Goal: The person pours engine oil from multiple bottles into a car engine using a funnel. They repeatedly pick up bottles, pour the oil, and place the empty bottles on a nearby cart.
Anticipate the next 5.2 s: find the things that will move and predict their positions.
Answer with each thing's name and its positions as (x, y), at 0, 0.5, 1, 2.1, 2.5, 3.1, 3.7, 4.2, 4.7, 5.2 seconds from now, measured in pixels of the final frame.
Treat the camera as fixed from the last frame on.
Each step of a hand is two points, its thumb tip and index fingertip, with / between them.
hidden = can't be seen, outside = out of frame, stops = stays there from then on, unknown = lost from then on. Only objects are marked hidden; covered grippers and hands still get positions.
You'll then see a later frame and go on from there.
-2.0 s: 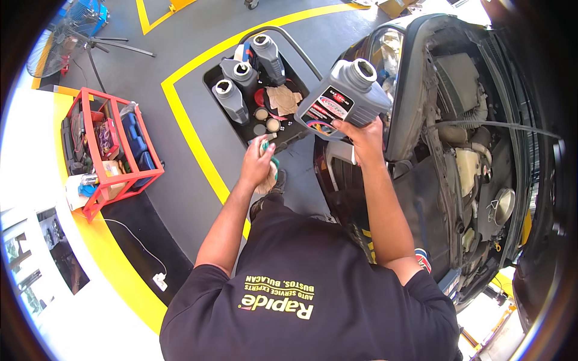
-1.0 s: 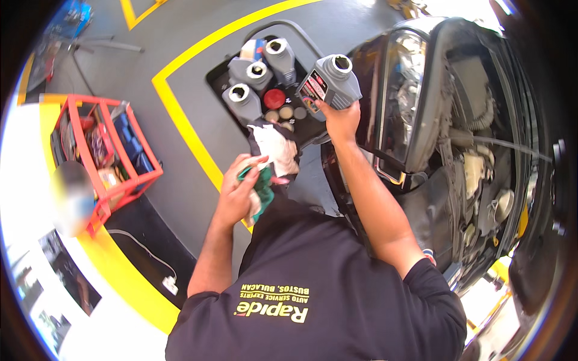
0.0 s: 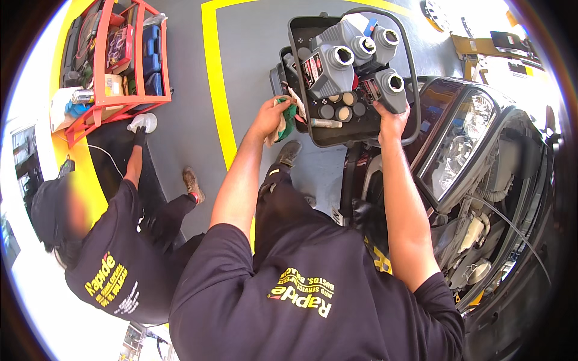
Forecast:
grey engine oil bottle: hidden hidden (425, 329) (437, 322) (452, 306) (447, 305) (443, 305) (445, 300) (437, 298) (463, 302)
green and beige rag: (284, 120) (270, 159) hidden (442, 300) (451, 283) (441, 290) (439, 297) (438, 293) (461, 309) (480, 259)
left hand: (289, 101)/(296, 101) (277, 134)/(274, 133) (270, 143)/(269, 138) (432, 311)/(443, 301) (437, 294)/(455, 288) (431, 298)/(451, 297) (430, 301)/(450, 297) (432, 298)/(447, 297) (448, 316)/(472, 307) (482, 265)/(493, 257)
right hand: (374, 104)/(399, 96) (398, 160)/(427, 141) (401, 266)/(415, 255) (421, 298)/(433, 315) (427, 299)/(435, 303) (445, 337)/(448, 338) (444, 304)/(448, 298) (433, 300)/(449, 285) (428, 299)/(437, 300) (459, 296)/(460, 301)

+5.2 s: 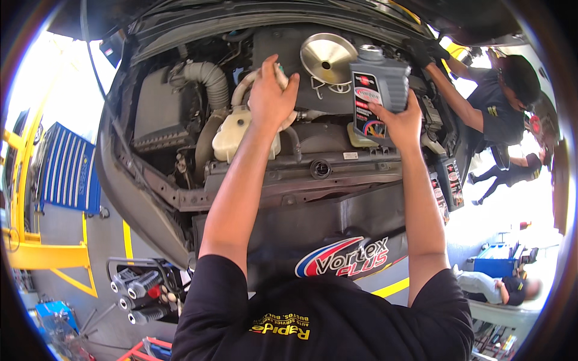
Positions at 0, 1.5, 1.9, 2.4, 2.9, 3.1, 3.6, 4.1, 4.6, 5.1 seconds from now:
grey engine oil bottle: (378, 95) (371, 67) (370, 64) (370, 61) (371, 59) (371, 59) (371, 58) stops
green and beige rag: (283, 90) (296, 87) (295, 87) (282, 88) stops
left hand: (294, 78)/(272, 59) (310, 52)/(303, 41) stops
right hand: (368, 106)/(385, 91) (376, 78)/(382, 52) (376, 77)/(379, 53) (377, 74)/(379, 50) (378, 75)/(380, 49) (378, 74)/(381, 49) (378, 75)/(379, 49) (379, 73)/(377, 46) stops

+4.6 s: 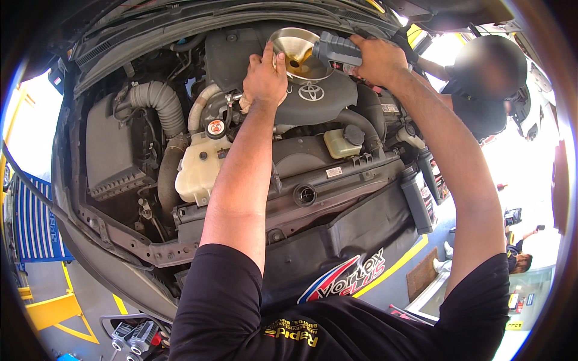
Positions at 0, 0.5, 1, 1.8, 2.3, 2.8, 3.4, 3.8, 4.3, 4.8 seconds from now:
grey engine oil bottle: (348, 53) (346, 52) (343, 52) (343, 48) (343, 46) (330, 43) (337, 29) (334, 29) (326, 30) (323, 24)
green and beige rag: (245, 102) (246, 102) (246, 102) (247, 102) (247, 102) (245, 103) (269, 96) (242, 101) (247, 103) (247, 102)
right hand: (359, 68)/(352, 40) (358, 69)/(351, 39) (358, 64)/(347, 37) (355, 62)/(342, 35) (359, 54)/(340, 32) (343, 45)/(323, 31) (310, 48)/(303, 40) (331, 44)/(315, 32) (324, 33)/(323, 28) (329, 27)/(330, 25)

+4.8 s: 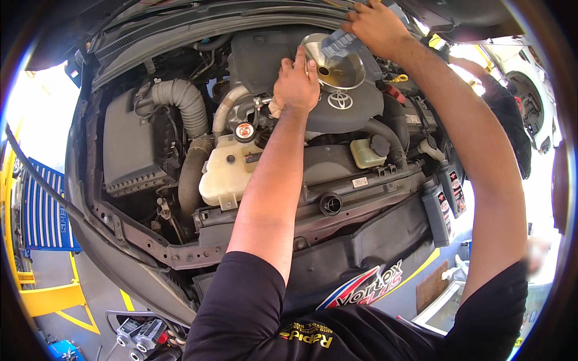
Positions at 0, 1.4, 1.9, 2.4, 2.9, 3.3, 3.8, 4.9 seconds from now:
grey engine oil bottle: (355, 32) (370, 38) (373, 56) (376, 81) (373, 89) (305, 222) outside (165, 332)
green and beige rag: (275, 106) (272, 106) (273, 107) (277, 116) (295, 190) (237, 352) outside (188, 342)
left hand: (313, 62)/(301, 48) (308, 62)/(297, 48) (309, 62)/(298, 48) (321, 77)/(304, 58) (298, 138)/(259, 111) (238, 345)/(204, 339) outside (183, 330)/(160, 333)
right hand: (360, 36)/(361, 34) (364, 51)/(359, 46) (379, 66)/(368, 43) (378, 88)/(387, 72) (364, 87)/(374, 77) (325, 238)/(319, 191) outside unknown

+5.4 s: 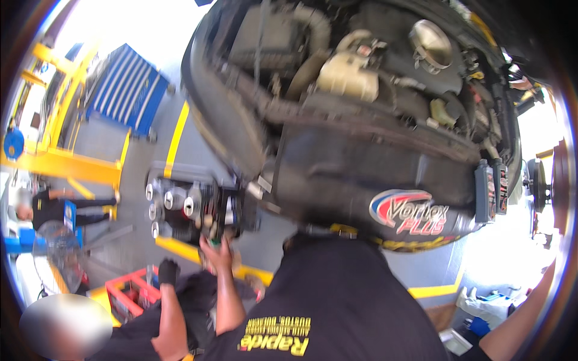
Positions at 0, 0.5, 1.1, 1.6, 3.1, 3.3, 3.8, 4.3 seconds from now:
grey engine oil bottle: (485, 192) (485, 192) (482, 191) (457, 159) (450, 177) (446, 168) (482, 164) (483, 85)
green and beige rag: (215, 248) (248, 209) (412, 182) (446, 152) (442, 166) (443, 156) (475, 145) (411, 46)
left hand: (224, 238)/(202, 234) (252, 205)/(235, 189) (407, 159)/(406, 152) (461, 171)/(453, 133) (451, 196)/(457, 169) (451, 183)/(455, 159) (480, 182)/(485, 149) (423, 47)/(407, 24)

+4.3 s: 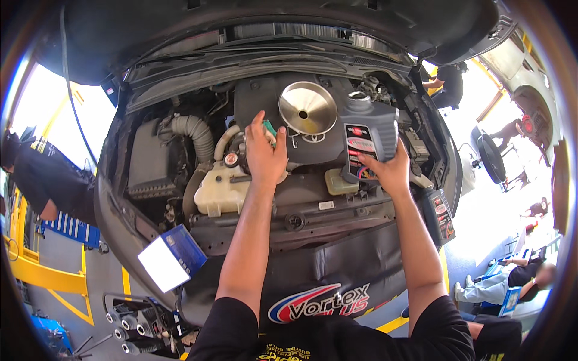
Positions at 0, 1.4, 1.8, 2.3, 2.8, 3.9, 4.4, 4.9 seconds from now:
grey engine oil bottle: (369, 137) (352, 110) (352, 108) (351, 106) (350, 104) (352, 100) (350, 95) (347, 91)
green and beige rag: (271, 137) (282, 144) stops
left hand: (285, 130)/(262, 111) (290, 105)/(282, 94) stops
right hand: (361, 156)/(379, 136) (358, 126)/(369, 98) (357, 126)/(369, 96) (357, 124)/(368, 93) (357, 122)/(367, 90) (361, 113)/(362, 83) (360, 111)/(359, 80) (361, 106)/(358, 78)

